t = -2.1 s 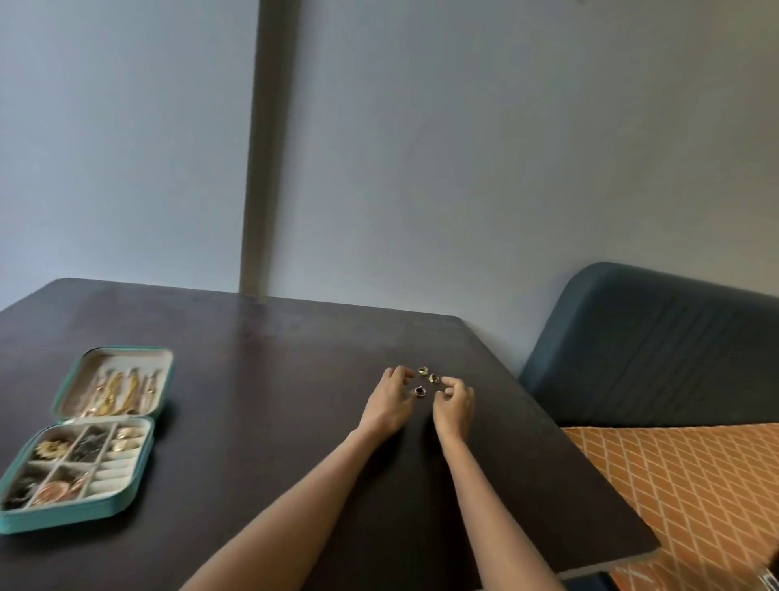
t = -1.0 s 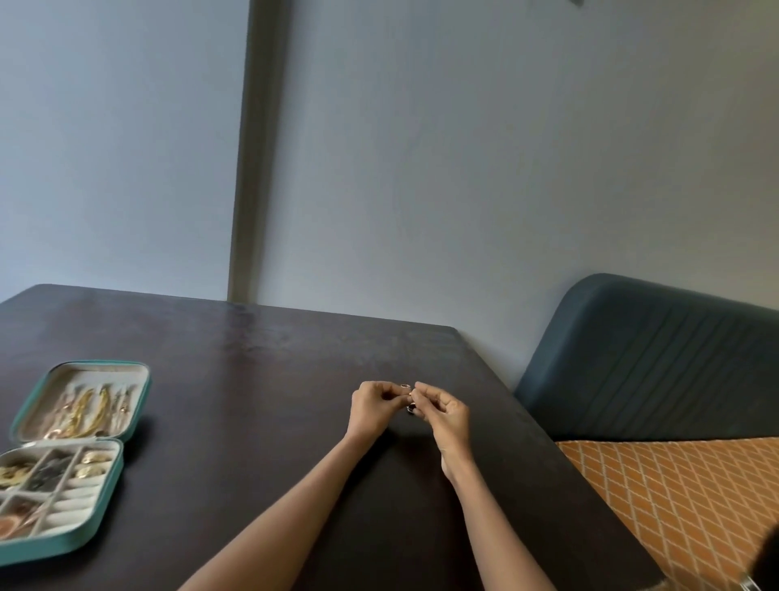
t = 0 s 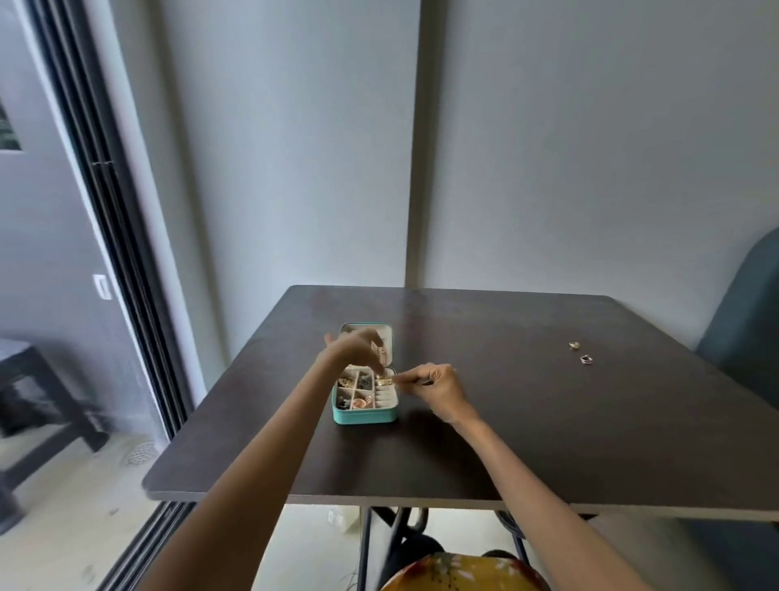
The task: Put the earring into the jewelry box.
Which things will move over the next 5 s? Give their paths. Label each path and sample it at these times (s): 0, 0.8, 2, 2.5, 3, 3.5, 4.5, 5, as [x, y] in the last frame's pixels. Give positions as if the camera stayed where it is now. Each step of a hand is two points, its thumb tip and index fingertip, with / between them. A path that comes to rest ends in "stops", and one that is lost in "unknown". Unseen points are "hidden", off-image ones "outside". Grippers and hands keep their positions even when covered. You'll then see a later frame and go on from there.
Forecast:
small gold earring: [392, 379] [376, 385] hidden hidden hidden hidden hidden hidden
small gold earring: [575, 346] [575, 346] [575, 346] [575, 346] [570, 343] [552, 338] [485, 331] [382, 371]
left hand: [386, 381]/[379, 350] [375, 382]/[356, 334] [383, 373]/[362, 331] [544, 361]/[540, 348] [552, 349]/[553, 334] [546, 338]/[554, 332] [483, 327]/[485, 337] [373, 377]/[380, 360]
right hand: [393, 390]/[392, 379] [386, 389]/[378, 382] [427, 368]/[397, 367] [570, 362]/[565, 353] [576, 341]/[571, 339] [557, 332]/[550, 338] [487, 333]/[483, 328] [387, 379]/[385, 369]

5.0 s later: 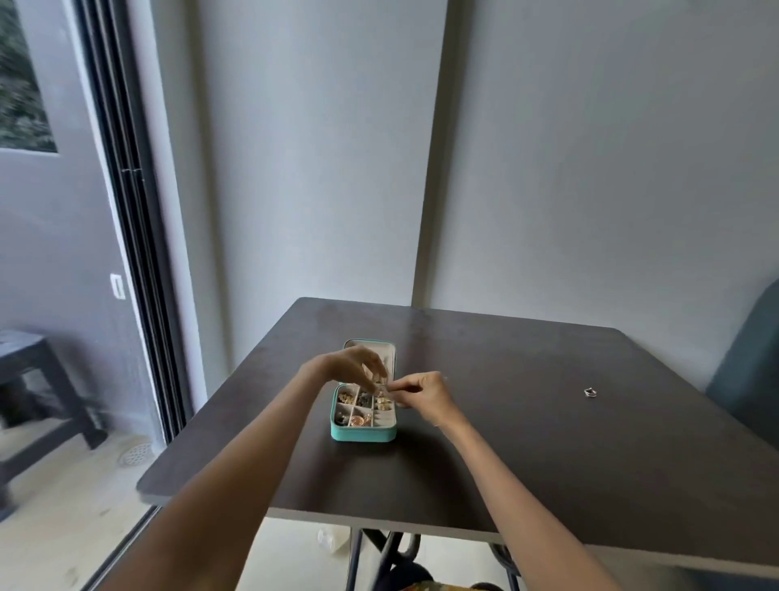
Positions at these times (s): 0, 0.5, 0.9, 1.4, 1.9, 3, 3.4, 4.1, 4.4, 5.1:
small gold earring: [385, 389] [376, 406] [387, 404] [386, 397] [386, 404] [399, 383] [389, 387] [392, 390] [387, 394] [386, 398]
left hand: [374, 394]/[383, 378] [377, 408]/[388, 375] [387, 400]/[396, 367] [386, 398]/[393, 370] [381, 386]/[383, 373] [396, 385]/[394, 379] [389, 393]/[387, 382] [388, 399]/[390, 367] stops
right hand: [389, 397]/[387, 388] [381, 412]/[379, 401] [395, 404]/[388, 395] [392, 395]/[385, 392] [386, 416]/[385, 407] [398, 392]/[396, 378] [396, 396]/[394, 385] [395, 395]/[391, 385] [399, 396]/[389, 389] [394, 404]/[386, 394]

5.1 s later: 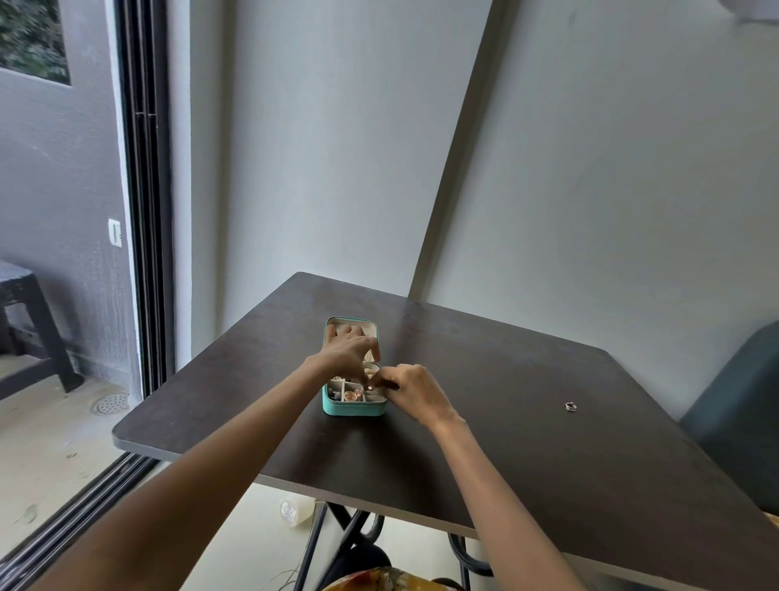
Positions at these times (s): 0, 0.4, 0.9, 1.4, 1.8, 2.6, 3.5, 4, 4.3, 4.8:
left hand: [370, 379]/[378, 354] [369, 378]/[376, 354] [371, 377]/[376, 354] [371, 380]/[373, 356] [369, 381]/[372, 356] [370, 365]/[366, 346] [374, 361]/[363, 331] [476, 366]/[472, 350] [551, 408]/[550, 395] [556, 406]/[560, 393]
right hand: [378, 389]/[372, 379] [388, 387]/[378, 378] [376, 385]/[373, 373] [380, 386]/[369, 383] [399, 386]/[382, 386] [402, 391]/[380, 385] [402, 386]/[378, 370] [492, 389]/[484, 375] [575, 421]/[572, 408] [571, 403]/[574, 397]

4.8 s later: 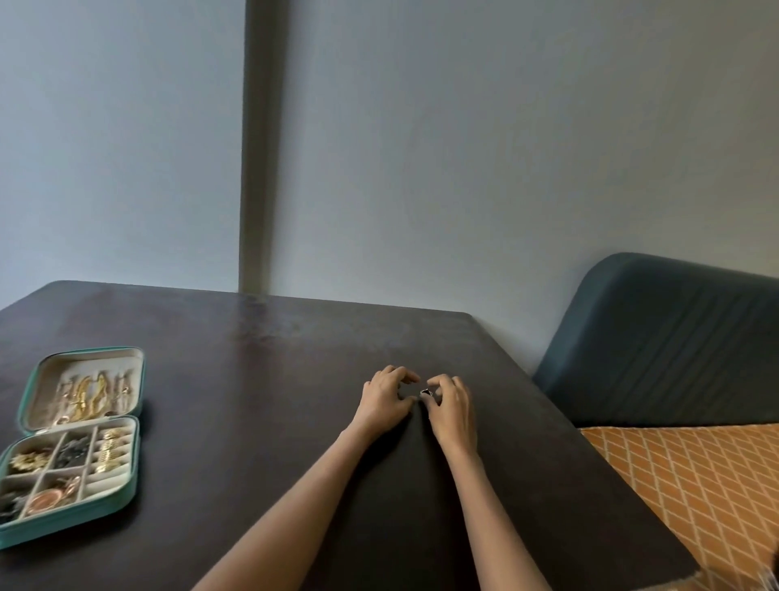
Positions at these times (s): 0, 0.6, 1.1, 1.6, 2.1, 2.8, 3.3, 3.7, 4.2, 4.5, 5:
thin small earring: [425, 394] [427, 376] [418, 378] [407, 380] [211, 385] [116, 453] [108, 463] [120, 460] [114, 460] [115, 460] [126, 459]
left hand: [411, 398]/[415, 381] [403, 386]/[407, 377] [421, 385]/[421, 386] [402, 382]/[405, 387] [202, 394]/[208, 390] [114, 461]/[150, 390] [118, 458]/[155, 377] [119, 464]/[158, 371] [116, 456]/[147, 370] stops
right hand: [426, 390]/[429, 383] [430, 380]/[427, 383] [422, 382]/[417, 381] [408, 385]/[410, 374] [218, 385]/[216, 380] [116, 465]/[122, 450] [114, 468]/[113, 456] [127, 465]/[129, 453] [123, 465]/[119, 456] [128, 464]/[119, 459] [146, 461]/[129, 458]

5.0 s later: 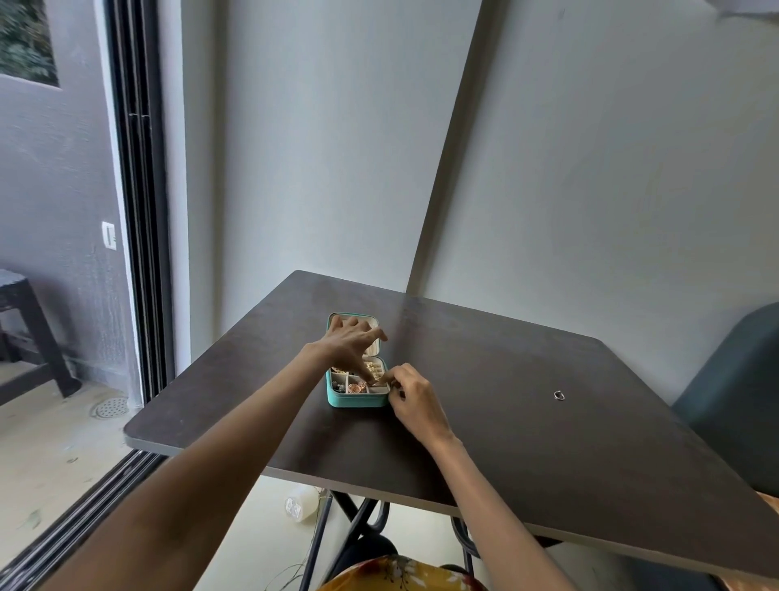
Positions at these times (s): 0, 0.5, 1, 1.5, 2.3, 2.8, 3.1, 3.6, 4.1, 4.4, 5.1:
silver hoop earring: [559, 395] [559, 395] [559, 395] [551, 395] [492, 367] [454, 351] [418, 354] [389, 368] [383, 378] [381, 370] [376, 369]
left hand: [375, 378]/[387, 334] [386, 367]/[396, 333] [526, 389]/[527, 381] [537, 394]/[543, 382] [491, 372]/[489, 372] [453, 358]/[449, 357] [417, 364]/[415, 360] [372, 381]/[379, 349] [372, 371]/[383, 339] [368, 358]/[377, 358] [375, 369]/[367, 340]
right hand: [394, 385]/[385, 382] [415, 373]/[402, 364] [559, 408]/[561, 396] [552, 394]/[554, 391] [494, 371]/[495, 361] [453, 358]/[456, 345] [420, 358]/[420, 348] [393, 372]/[390, 365] [385, 380]/[382, 375] [384, 373]/[381, 369] [378, 371]/[377, 367]

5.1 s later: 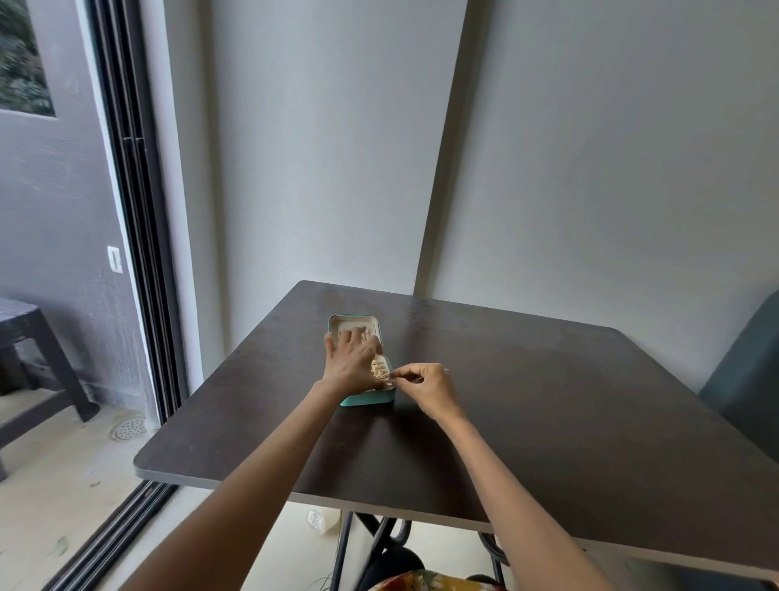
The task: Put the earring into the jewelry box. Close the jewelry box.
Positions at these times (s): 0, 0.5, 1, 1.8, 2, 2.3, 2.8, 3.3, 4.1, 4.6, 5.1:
teal jewelry box: [362, 370] [362, 370] [362, 370] [362, 370] [362, 370] [362, 370] [362, 370] [362, 370] [425, 365] [448, 369] [449, 363]
left hand: [387, 377]/[377, 347] [384, 377]/[371, 345] [384, 372]/[376, 350] [381, 376]/[376, 345] [381, 376]/[374, 343] [379, 375]/[375, 345] [362, 370]/[357, 345] [359, 354]/[341, 326] [400, 366]/[398, 349] [421, 356]/[406, 345] [421, 358]/[424, 338]
right hand: [391, 380]/[390, 375] [393, 378]/[392, 371] [385, 381]/[380, 374] [413, 382]/[390, 377] [412, 380]/[390, 378] [415, 377]/[394, 375] [401, 373]/[398, 370] [399, 366]/[396, 366] [452, 379]/[449, 373] [475, 372]/[476, 364] [468, 361]/[469, 348]

